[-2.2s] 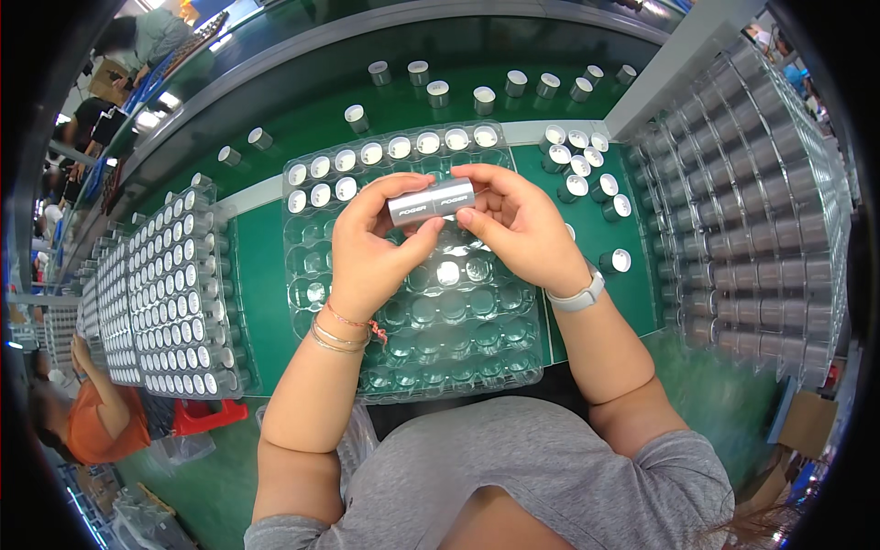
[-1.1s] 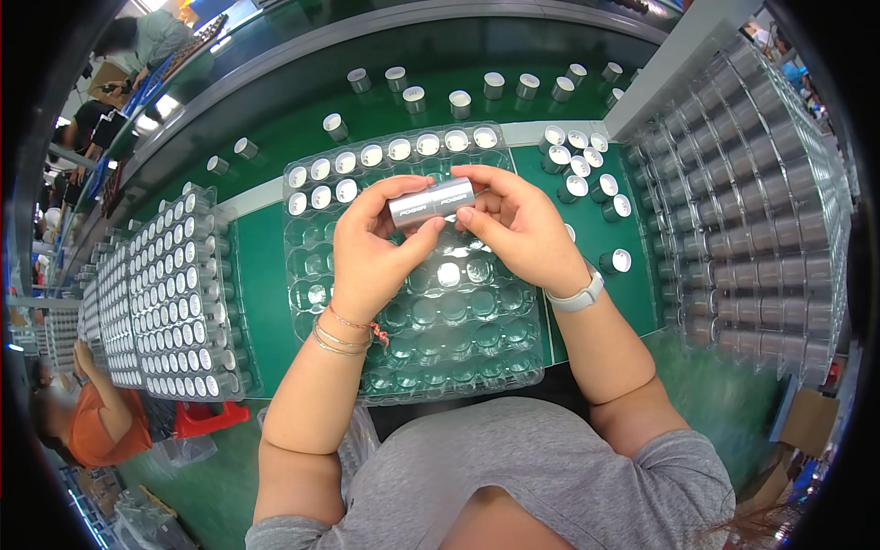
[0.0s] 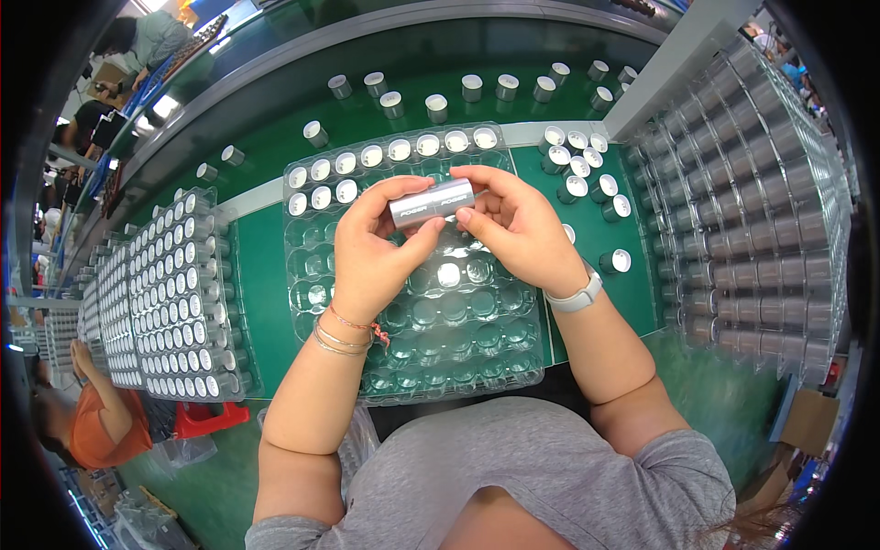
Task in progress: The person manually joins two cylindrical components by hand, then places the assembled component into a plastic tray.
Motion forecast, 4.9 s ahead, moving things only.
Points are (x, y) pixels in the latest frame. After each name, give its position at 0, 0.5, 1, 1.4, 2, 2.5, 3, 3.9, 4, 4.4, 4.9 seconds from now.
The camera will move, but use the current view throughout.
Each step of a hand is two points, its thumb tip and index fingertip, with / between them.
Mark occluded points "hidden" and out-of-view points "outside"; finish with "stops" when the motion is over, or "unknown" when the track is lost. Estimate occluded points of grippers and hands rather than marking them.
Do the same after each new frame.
silver cylinder with white cap: (454, 198) (457, 194) (458, 203) (472, 192) (467, 201) (469, 201) (477, 192) (464, 203) stops
left hand: (438, 224)/(425, 182) (440, 223)/(426, 182) (423, 213)/(424, 185) (435, 225)/(411, 165) (435, 228)/(420, 180) (436, 228)/(421, 180) (429, 222)/(403, 174) (445, 233)/(403, 161) (445, 233)/(406, 161) stops
right hand: (461, 218)/(452, 177) (464, 213)/(455, 170) (475, 203)/(471, 175) (470, 211)/(464, 170) (468, 221)/(458, 182) (469, 220)/(459, 182) (473, 214)/(464, 171) (465, 228)/(454, 180) stops

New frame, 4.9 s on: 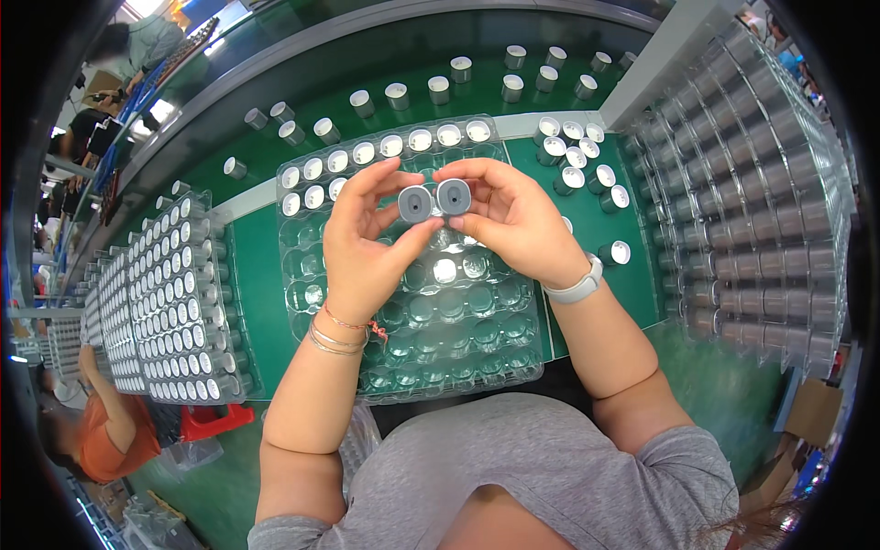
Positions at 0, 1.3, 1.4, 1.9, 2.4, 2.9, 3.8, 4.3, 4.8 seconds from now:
silver cylinder with white cap: (415, 203) (457, 235) (471, 248) (453, 235) (394, 180) (393, 177) stops
silver cylinder with white cap: (454, 197) (457, 173) (450, 174) (366, 181) stops
silver cylinder with white cap: (439, 89) (439, 89) (439, 89) (439, 89) (439, 89) (439, 89) hidden hidden (423, 196)
silver cylinder with white cap: (461, 69) (461, 69) (461, 69) (461, 69) (461, 69) (461, 69) (402, 46) (456, 186) (480, 175)
left hand: (434, 225)/(398, 159) (458, 258)/(448, 207) (472, 274)/(475, 229) (461, 258)/(444, 211) (387, 189)/(370, 154) (348, 183)/(328, 158) (387, 183)/(358, 157) (445, 225)/(427, 176) (416, 206)/(418, 175)
right hand: (456, 225)/(441, 177) (453, 186)/(453, 161) (450, 189)/(449, 163) (384, 180)/(366, 142) (404, 198)/(380, 169) (400, 192)/(384, 175) (362, 60)/(371, 47) (439, 208)/(426, 180) (485, 187)/(471, 149)

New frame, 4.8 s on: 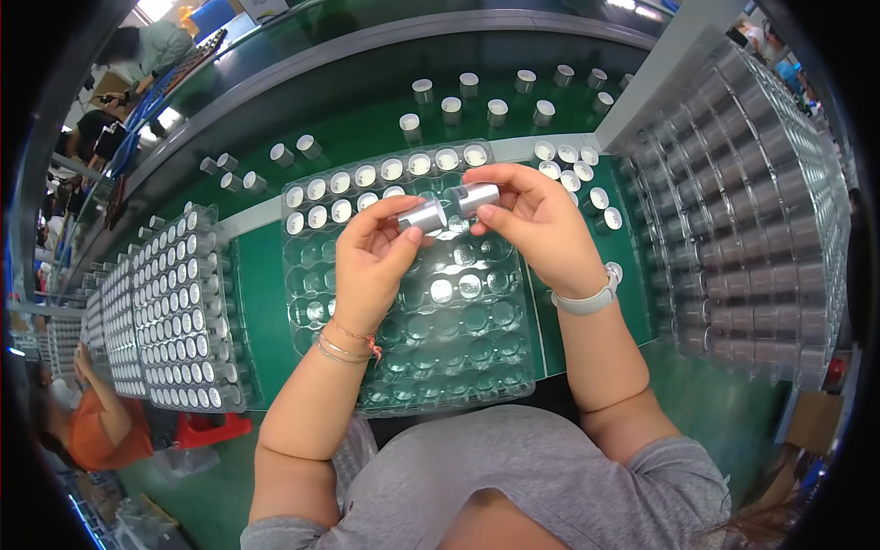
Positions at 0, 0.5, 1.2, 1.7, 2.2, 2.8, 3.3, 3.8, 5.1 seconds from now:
silver cylinder with white cap: (477, 198) (458, 212) (460, 213) (460, 212) (460, 213) (460, 212) (460, 213) (469, 205) (467, 211)
left hand: (415, 230)/(417, 200) (402, 213)/(417, 210) (432, 240)/(420, 200) (431, 241)/(420, 202) (430, 241)/(419, 205) (431, 241)/(420, 204) (425, 236)/(419, 201) (429, 240)/(411, 190) (426, 243)/(386, 175)
right hand: (480, 213)/(467, 176) (458, 229)/(449, 195) (461, 233)/(452, 195) (462, 232)/(450, 194) (460, 233)/(449, 194) (460, 231)/(449, 192) (464, 223)/(454, 195) (472, 224)/(466, 178) (470, 235)/(457, 187)

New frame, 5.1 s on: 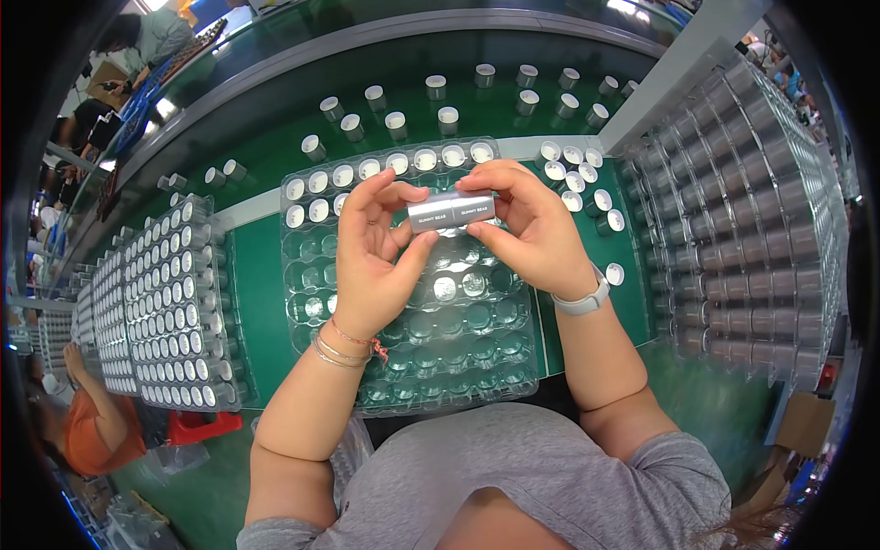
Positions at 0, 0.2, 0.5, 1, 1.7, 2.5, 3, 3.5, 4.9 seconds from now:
silver cylinder with white cap: (432, 214) (431, 214) (434, 213) (419, 216) (417, 222) (430, 237) (451, 249) (437, 259) (430, 222)
silver cylinder with white cap: (474, 208) (475, 207) (478, 202) (465, 191) (453, 205) (452, 213) (475, 189) (458, 188) (425, 186)
left hand: (432, 239)/(394, 168) (432, 241)/(397, 170) (430, 238)/(388, 174) (437, 237)/(382, 172) (439, 241)/(391, 180) (419, 209)/(420, 202) (434, 218)/(442, 207) (424, 221)/(457, 221) (401, 202)/(436, 186)
right hand: (476, 232)/(466, 182) (476, 232)/(466, 184) (482, 221)/(472, 166) (477, 210)/(461, 170) (465, 224)/(450, 180) (464, 210)/(449, 192) (476, 189)/(472, 167) (461, 197)/(466, 176) (450, 242)/(440, 228)

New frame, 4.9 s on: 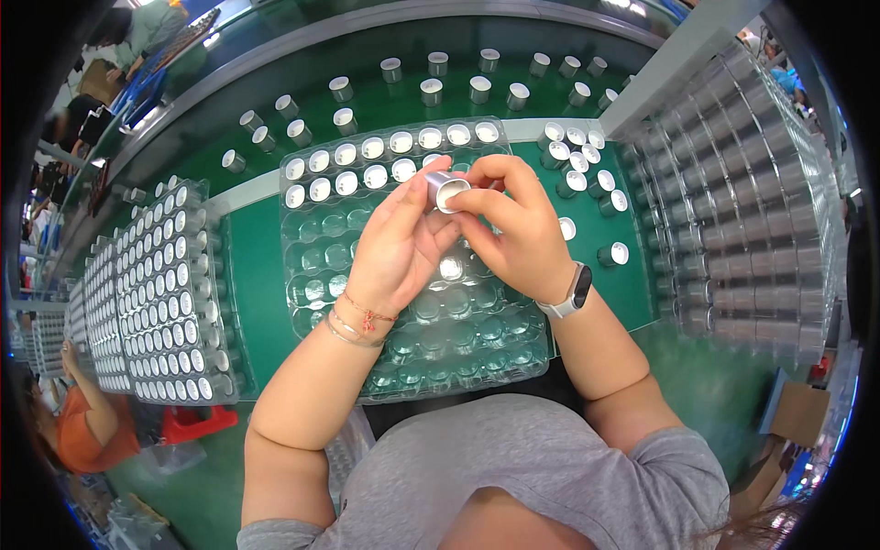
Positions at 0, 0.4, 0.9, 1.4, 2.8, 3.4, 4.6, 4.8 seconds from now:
silver cylinder with white cap: (448, 191) (450, 193) (453, 192) (454, 192) (464, 160) stops
silver cylinder with white cap: (539, 65) (539, 65) (539, 65) (539, 65) (539, 65) (539, 65) (444, 58) (499, 152)
left hand: (413, 176)/(446, 162) (414, 180)/(450, 170) (414, 181)/(451, 171) (416, 182)/(451, 174) (504, 274)/(503, 261) (506, 276)/(509, 263) (479, 241)/(483, 213) (469, 228)/(462, 181)
right hand: (463, 216)/(455, 200) (463, 218)/(453, 201) (467, 217)/(461, 201) (466, 215)/(455, 194) (465, 171)/(469, 137) (449, 104)/(451, 73) (454, 69)/(454, 62) (506, 166)/(481, 138)

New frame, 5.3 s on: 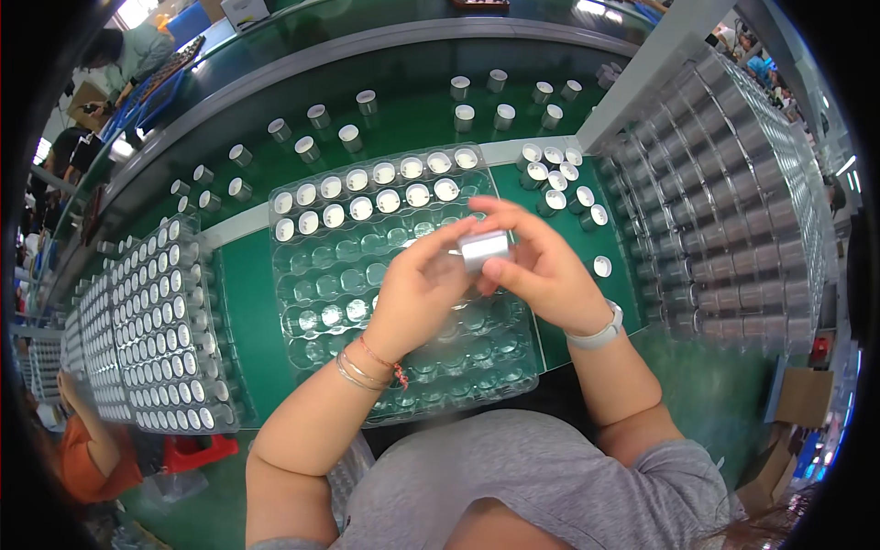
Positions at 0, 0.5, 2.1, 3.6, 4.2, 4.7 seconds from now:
silver cylinder with white cap: hidden (409, 207) (400, 181) (478, 216) (457, 184) (450, 206)
silver cylinder with white cap: (484, 250) (407, 274) (393, 254) (440, 293) (406, 270) (390, 208)
left hand: (467, 265)/(468, 220) (381, 217)/(411, 210) (356, 203)/(382, 192) (441, 231)/(458, 215) (378, 207)/(402, 199) (385, 213)/(382, 188)
right hand: (490, 267)/(477, 230) (417, 283)/(400, 241) (476, 195)/(445, 197) (451, 175)/(418, 155) (455, 201)/(450, 170) (451, 219)/(448, 181)

